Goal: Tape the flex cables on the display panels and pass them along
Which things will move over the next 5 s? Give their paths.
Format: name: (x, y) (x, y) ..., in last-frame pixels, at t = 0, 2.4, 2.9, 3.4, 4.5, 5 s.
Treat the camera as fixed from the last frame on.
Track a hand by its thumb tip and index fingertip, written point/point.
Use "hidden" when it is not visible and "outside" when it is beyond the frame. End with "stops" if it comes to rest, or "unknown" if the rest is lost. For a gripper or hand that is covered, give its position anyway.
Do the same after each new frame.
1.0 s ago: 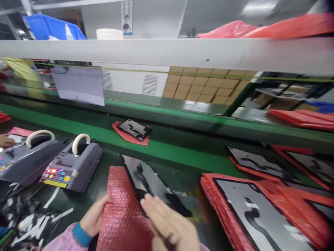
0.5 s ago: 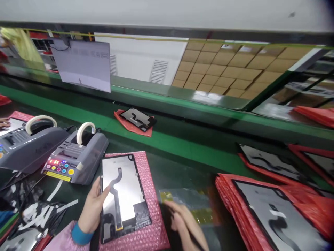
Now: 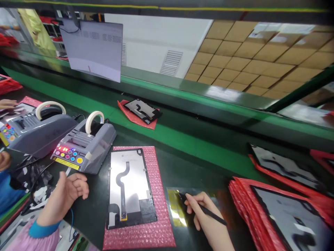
display panel with flex cable: (130, 187) (130, 187) (130, 187) (130, 187) (150, 121) (131, 99)
red bubble wrap sleeve: (137, 199) (137, 199) (137, 199) (137, 199) (162, 127) (156, 104)
display panel with flex cable: (284, 167) (284, 167) (284, 167) (284, 167) (284, 167) (191, 127)
red bubble wrap sleeve: (282, 179) (282, 179) (282, 179) (282, 179) (282, 179) (207, 144)
black tweezers: (204, 208) hidden hidden (133, 178) hidden hidden
strip of white tape: (68, 172) hidden (134, 240) (118, 182) hidden hidden
left hand: (69, 173)/(86, 182) (111, 225)/(121, 225) outside (124, 231)/(134, 226) (162, 143)/(160, 131) (181, 142)/(180, 138)

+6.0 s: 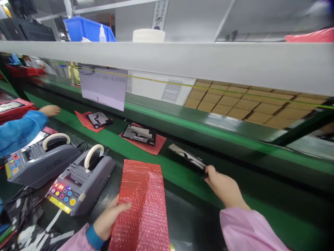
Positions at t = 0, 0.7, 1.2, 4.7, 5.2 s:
display panel with flex cable: (189, 158) (161, 201) (131, 247) stops
red bubble wrap sleeve: (141, 208) (151, 231) (135, 233) stops
black tweezers: hidden hidden outside (134, 240) (128, 228)
strip of white tape: (54, 220) (54, 220) (54, 220) (113, 250) (113, 237)
left hand: (131, 201)/(134, 198) (125, 226)/(139, 228) (97, 247)/(96, 217) outside outside

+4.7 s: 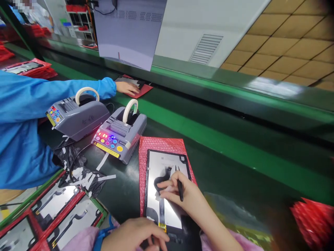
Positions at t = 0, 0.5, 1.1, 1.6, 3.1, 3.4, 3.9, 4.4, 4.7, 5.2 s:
display panel with flex cable: (167, 192) (167, 192) (172, 193) (198, 118) (183, 92) stops
red bubble wrap sleeve: (167, 183) (167, 183) (172, 186) (188, 120) (172, 98) stops
display panel with flex cable: hidden hidden hidden outside (267, 138) (277, 132) (220, 167) (169, 194) stops
red bubble wrap sleeve: hidden hidden hidden outside (214, 128) (217, 135) (177, 171) (173, 196) stops
black tweezers: (180, 187) (166, 178) (217, 183) hidden hidden hidden (243, 207) (266, 245) outside outside
strip of white tape: (158, 192) (151, 183) (152, 185) hidden hidden hidden hidden hidden hidden hidden
strip of white tape: (102, 162) (102, 162) (102, 162) (102, 162) (102, 162) (102, 162) (102, 162) (102, 162) (102, 162) (114, 176)
left hand: (160, 247)/(170, 245) (151, 202)/(158, 195) (158, 249)/(163, 198) (200, 140)/(190, 120) (232, 139)/(210, 128) (225, 142)/(211, 127) (173, 181)/(174, 159) (134, 198)/(132, 180) (90, 158)/(109, 170) (116, 184)/(119, 199)
right hand: (159, 192)/(176, 188) (158, 188)/(163, 178) (202, 174)/(217, 179) unknown

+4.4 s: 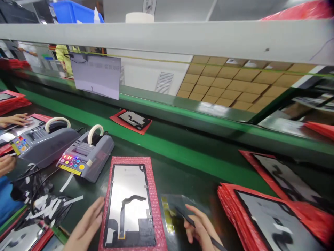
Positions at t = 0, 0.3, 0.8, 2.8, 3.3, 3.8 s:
black tweezers: (198, 228) (204, 235) (204, 236) hidden hidden (164, 217)
strip of white tape: (66, 183) (66, 183) (77, 193) (118, 245) (127, 235) (136, 223)
left hand: (97, 212)/(100, 198) (56, 180)/(77, 190) (79, 200)/(82, 216) outside/(124, 236) outside (126, 234)/(128, 216)
right hand: (194, 217)/(183, 211) (186, 221)/(189, 228) (184, 221)/(189, 232) unknown

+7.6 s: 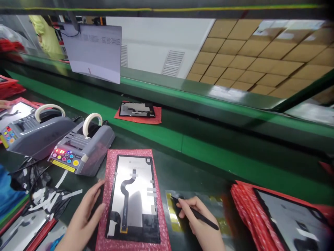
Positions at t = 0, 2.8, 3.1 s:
black tweezers: (197, 214) (163, 220) (139, 185)
strip of white tape: (62, 179) (129, 232) (126, 190)
right hand: (179, 200)/(180, 209) (136, 213)/(153, 220) (124, 189)/(137, 186)

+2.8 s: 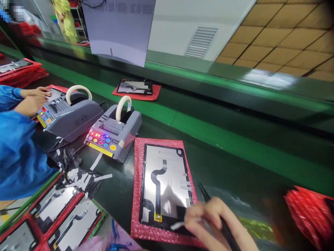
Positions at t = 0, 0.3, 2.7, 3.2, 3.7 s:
display panel with flex cable: hidden hidden hidden (199, 172) (166, 191)
red bubble wrap sleeve: hidden hidden hidden (183, 175) (160, 193)
black tweezers: (219, 220) (175, 176) hidden hidden (249, 229)
strip of white tape: (177, 226) (158, 179) hidden hidden hidden
right hand: (181, 206)/(200, 216) (157, 178)/(171, 177) unknown

